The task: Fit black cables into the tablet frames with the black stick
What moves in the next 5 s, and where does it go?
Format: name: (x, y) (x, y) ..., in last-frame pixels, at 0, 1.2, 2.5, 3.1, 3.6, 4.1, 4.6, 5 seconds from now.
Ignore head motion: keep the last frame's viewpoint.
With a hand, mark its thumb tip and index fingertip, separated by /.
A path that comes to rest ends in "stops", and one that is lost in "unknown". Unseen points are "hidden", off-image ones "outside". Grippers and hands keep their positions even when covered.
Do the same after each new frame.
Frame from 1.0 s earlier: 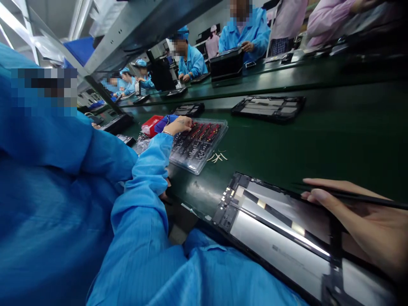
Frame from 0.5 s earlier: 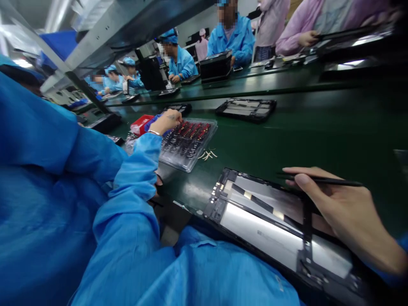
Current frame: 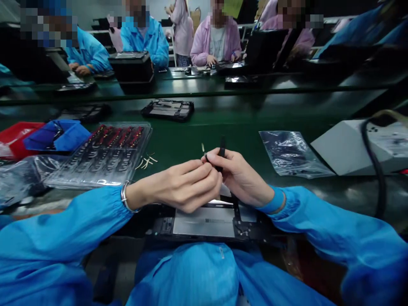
black tweezers (stick): (222, 151) (220, 168) (225, 152) (232, 152) (229, 163) (228, 164) (227, 166) (234, 160)
thin black flex cable: (206, 157) (209, 163) (201, 154) (209, 163) (205, 174) (202, 182) (199, 190) (207, 169)
left hand: (213, 189)/(221, 185) (198, 164)/(195, 171) (206, 162)/(200, 173) (202, 159)/(204, 159) (198, 163)/(198, 165) (124, 240)/(131, 233) (127, 243)/(140, 230) (203, 177)/(192, 184)
right hand: (206, 154)/(207, 161) (205, 168)/(202, 170) (203, 160)/(202, 156) (207, 159)/(210, 163) (208, 168)/(209, 172) unknown

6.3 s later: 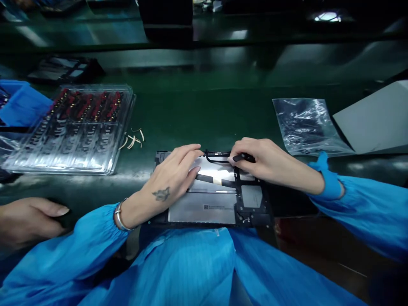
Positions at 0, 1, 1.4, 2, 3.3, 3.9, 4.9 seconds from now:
black tweezers (stick): (244, 157) (239, 158) (242, 156) (239, 158) (234, 155) (249, 151) (195, 239)
left hand: (197, 167)/(203, 156) (195, 171)/(205, 164) (199, 171)/(206, 164) (197, 170)/(210, 161) (195, 171)/(209, 159) (206, 167)/(224, 158) (212, 145)/(217, 148)
right hand: (234, 160)/(232, 165) (233, 160)/(231, 164) (232, 159)/(233, 163) (233, 160)/(238, 165) (233, 159)/(242, 163) (239, 152)/(237, 153) (184, 275)/(177, 236)

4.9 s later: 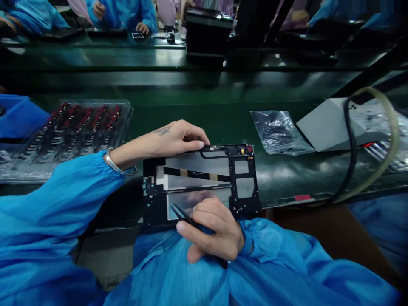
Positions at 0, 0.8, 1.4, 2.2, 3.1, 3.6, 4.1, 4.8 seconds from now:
black tweezers (stick): (194, 227) (332, 149) (303, 141) (315, 132) (202, 208) (229, 157) stops
black tablet frame with silver panel: (201, 184) (297, 78) (241, 135) (252, 111) (188, 191) (187, 91) (184, 90) (167, 90)
left hand: (204, 146)/(209, 149) (203, 82)/(196, 105) (196, 109)/(180, 133) (196, 121)/(187, 123) (154, 172)/(154, 155) (175, 59)/(171, 59) (182, 70)/(180, 67) outside
right hand: (186, 260)/(179, 226) (291, 120)/(294, 112) (273, 128)/(271, 116) (278, 114)/(280, 97) (196, 218)/(186, 213) (218, 168)/(210, 157) (217, 167)/(207, 159) (220, 166)/(209, 162)

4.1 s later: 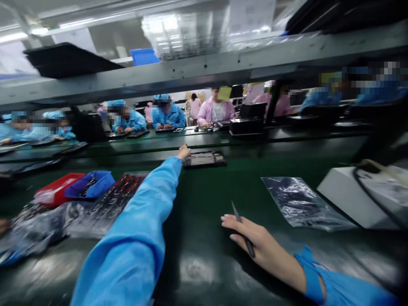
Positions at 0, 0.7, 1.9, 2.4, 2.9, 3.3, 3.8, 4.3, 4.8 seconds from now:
black tweezers (stick): (243, 229) (242, 229) hidden (253, 217) (331, 214) (288, 236) outside (251, 302) (250, 214)
black tablet frame with silver panel: (204, 159) (154, 167) stops
black tablet frame with silver panel: (73, 58) (73, 58) (64, 61) (108, 117) (163, 185) (222, 258) (216, 257) (215, 263) (214, 259)
left hand: (201, 153)/(199, 150) (226, 95)/(226, 97) (48, 60)/(35, 45) unknown

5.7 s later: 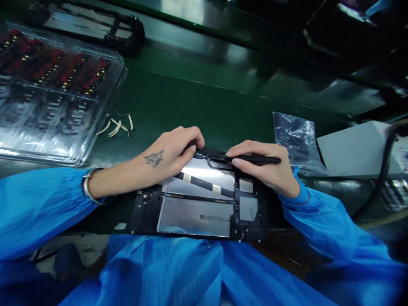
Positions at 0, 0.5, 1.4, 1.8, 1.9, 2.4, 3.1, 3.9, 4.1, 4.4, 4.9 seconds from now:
black tweezers (stick): (249, 159) (248, 159) (261, 136) (288, 142) (326, 215) outside outside outside outside outside hidden
black tablet frame with silver panel: (201, 195) (201, 195) (201, 195) (198, 198) (197, 198) (311, 213) outside outside outside outside (214, 210)
left hand: (191, 147)/(201, 148) (193, 158)/(205, 161) (193, 165)/(210, 162) (198, 159)/(204, 149) (201, 151)/(201, 146) (295, 151)/(282, 136) outside outside outside outside (212, 159)/(206, 150)
right hand: (232, 162)/(227, 156) (232, 163)/(229, 157) (244, 136)/(243, 139) (276, 139)/(269, 135) (280, 196)/(276, 178) unknown

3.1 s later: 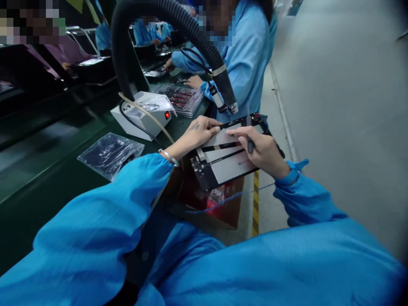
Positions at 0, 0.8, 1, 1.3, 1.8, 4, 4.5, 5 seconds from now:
black tweezers (stick): (250, 136) (263, 116) (261, 121) (227, 141) (25, 261) outside outside (73, 275)
black tablet frame with silver panel: (235, 151) (262, 138) (258, 141) (202, 179) outside hidden hidden hidden
left hand: (219, 130)/(223, 127) (234, 122)/(239, 122) (232, 127)/(235, 130) (186, 151)/(188, 152) outside unknown
right hand: (238, 140)/(228, 134) (255, 127)/(242, 124) (253, 131)/(241, 127) unknown

